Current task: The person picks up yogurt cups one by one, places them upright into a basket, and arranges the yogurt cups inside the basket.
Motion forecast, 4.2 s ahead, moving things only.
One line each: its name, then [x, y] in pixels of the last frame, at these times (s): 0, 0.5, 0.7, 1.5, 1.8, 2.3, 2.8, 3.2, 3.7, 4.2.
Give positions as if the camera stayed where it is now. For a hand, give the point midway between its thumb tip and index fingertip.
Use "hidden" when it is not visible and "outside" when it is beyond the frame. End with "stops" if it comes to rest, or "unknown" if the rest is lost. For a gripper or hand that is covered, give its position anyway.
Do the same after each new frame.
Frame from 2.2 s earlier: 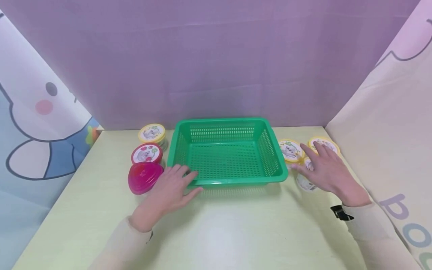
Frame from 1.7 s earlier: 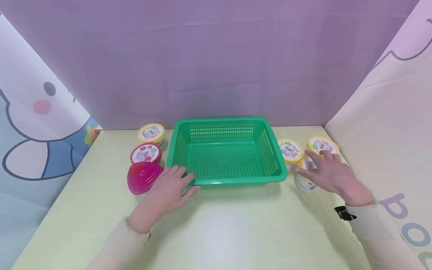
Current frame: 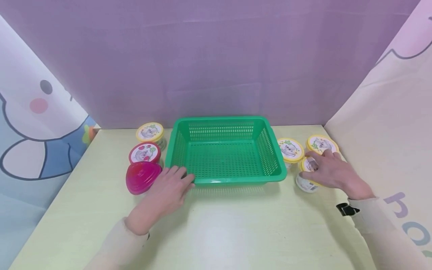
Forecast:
yogurt cup with yellow lid: [309, 173] [309, 167] [310, 163] [304, 149] [294, 144] [277, 141] [263, 147] [258, 153] [255, 159] [253, 161]
right hand: [302, 165] [302, 158] [302, 155] [294, 141] [283, 136] [268, 133] [253, 140] [247, 147] [244, 155] [241, 160]

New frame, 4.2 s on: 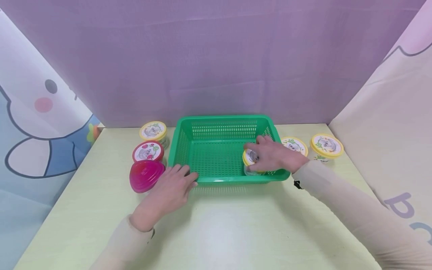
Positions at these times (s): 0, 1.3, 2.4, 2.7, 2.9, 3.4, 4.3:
right hand: [244, 159] [260, 142] [298, 130] [303, 130] [306, 130] [312, 136] [313, 140]

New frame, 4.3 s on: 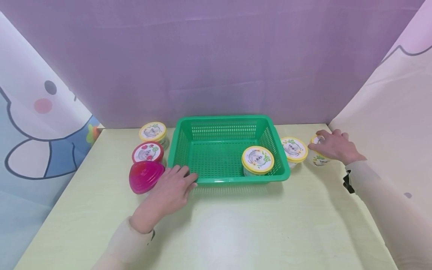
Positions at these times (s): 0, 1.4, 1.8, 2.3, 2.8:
yogurt cup with yellow lid: [323, 149] [320, 136] [315, 131] [312, 127] [303, 123]
right hand: [313, 140] [313, 124] [309, 119] [305, 113] [295, 111]

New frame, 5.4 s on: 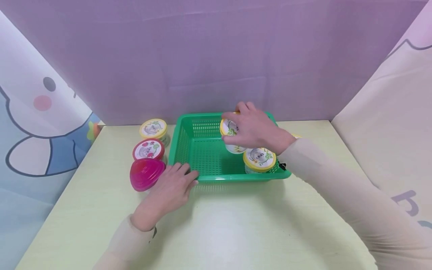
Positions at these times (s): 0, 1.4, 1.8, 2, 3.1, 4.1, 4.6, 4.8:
yogurt cup with yellow lid: [235, 135] [223, 158] [224, 158] [224, 159] stops
right hand: [222, 128] [209, 158] [209, 162] [210, 163] unknown

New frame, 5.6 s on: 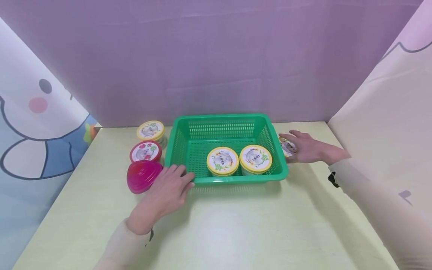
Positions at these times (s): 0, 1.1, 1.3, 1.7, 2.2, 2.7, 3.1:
yogurt cup with yellow lid: [290, 150] [291, 150] [292, 149] [294, 144] [297, 137] [297, 130] [292, 125]
right hand: [280, 148] [282, 146] [284, 144] [287, 138] [289, 131] [290, 123] [285, 118]

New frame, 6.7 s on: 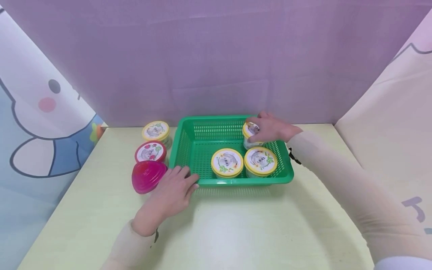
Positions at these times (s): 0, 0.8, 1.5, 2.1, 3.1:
right hand: [246, 132] [244, 136] [246, 124] [258, 131] [262, 165]

